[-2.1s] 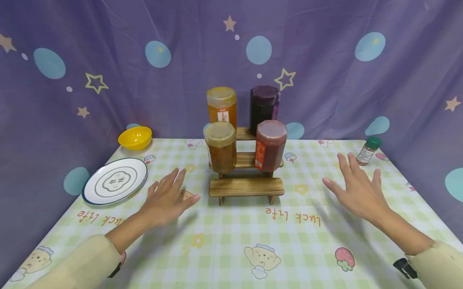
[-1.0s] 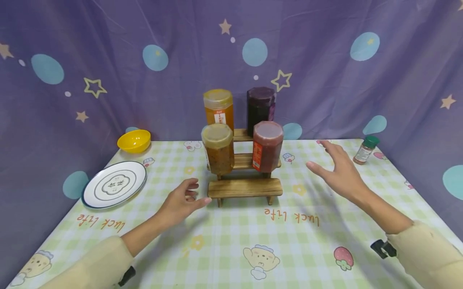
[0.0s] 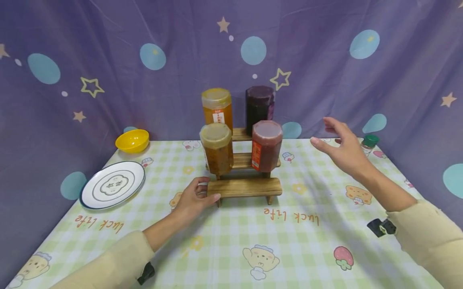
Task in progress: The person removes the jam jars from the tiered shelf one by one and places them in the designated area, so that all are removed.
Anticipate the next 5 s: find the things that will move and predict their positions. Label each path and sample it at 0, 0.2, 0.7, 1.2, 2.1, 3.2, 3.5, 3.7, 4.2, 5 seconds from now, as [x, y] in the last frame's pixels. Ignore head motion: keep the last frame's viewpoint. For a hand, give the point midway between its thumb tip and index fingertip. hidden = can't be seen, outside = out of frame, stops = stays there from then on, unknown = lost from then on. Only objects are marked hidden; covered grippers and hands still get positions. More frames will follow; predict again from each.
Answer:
dark purple jam jar: [260, 107] [260, 107] [260, 107] [260, 107] [259, 108] [276, 103] [296, 105] [303, 111] [313, 128] [308, 152]
right hand: [313, 128] [311, 126] [301, 111] [280, 96] [249, 96] [267, 91] [288, 91] [295, 98] [306, 116] [300, 141]

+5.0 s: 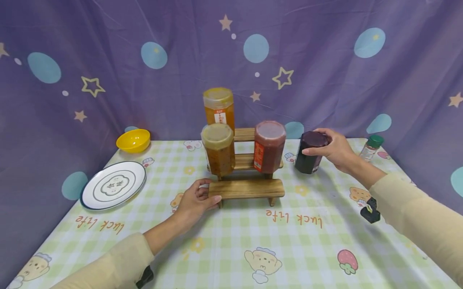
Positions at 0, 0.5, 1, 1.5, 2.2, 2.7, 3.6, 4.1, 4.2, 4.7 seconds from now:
right hand: [303, 142] [301, 146] [302, 148] [302, 142] [298, 105] [278, 96] [240, 99] [226, 96] [224, 95] [211, 99]

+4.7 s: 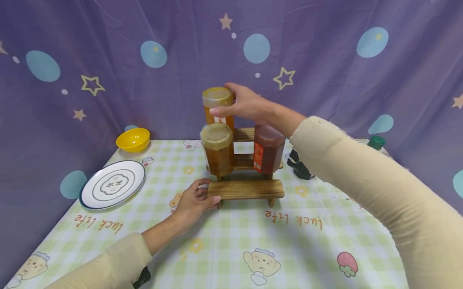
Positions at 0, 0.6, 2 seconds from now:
orange jam jar with white label: [218, 108] [218, 109] [248, 87]
right hand: [211, 98] [206, 97] [235, 71]

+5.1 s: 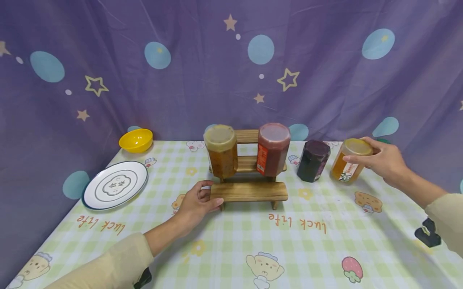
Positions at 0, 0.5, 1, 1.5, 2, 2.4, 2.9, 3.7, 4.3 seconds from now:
red jam jar: [273, 149] [273, 149] [273, 149] [273, 149] [273, 149] [273, 149] [273, 150] [273, 150] [283, 144]
right hand: [349, 147] [346, 153] [349, 142] [333, 126] [300, 130] [278, 133] [266, 139] [265, 138] [275, 133]

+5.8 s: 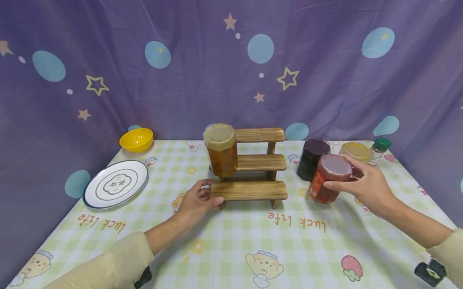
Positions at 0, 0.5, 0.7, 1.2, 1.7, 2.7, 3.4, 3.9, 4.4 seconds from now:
red jam jar: [329, 179] [324, 184] [323, 185] [322, 185] [322, 185] [315, 194] stops
right hand: [326, 169] [320, 175] [319, 176] [319, 176] [319, 177] [286, 154] [249, 147] [224, 138] [206, 134]

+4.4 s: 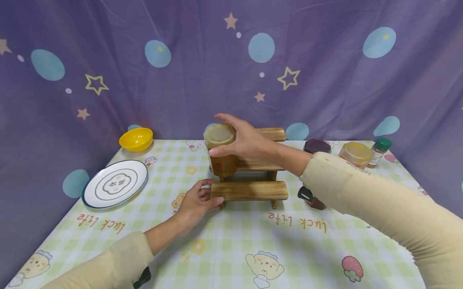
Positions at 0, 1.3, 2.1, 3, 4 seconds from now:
amber brown jam jar: [221, 150] [243, 143] [298, 134] [378, 136] [384, 178]
right hand: [207, 134] [229, 133] [288, 121] [375, 121] [384, 160]

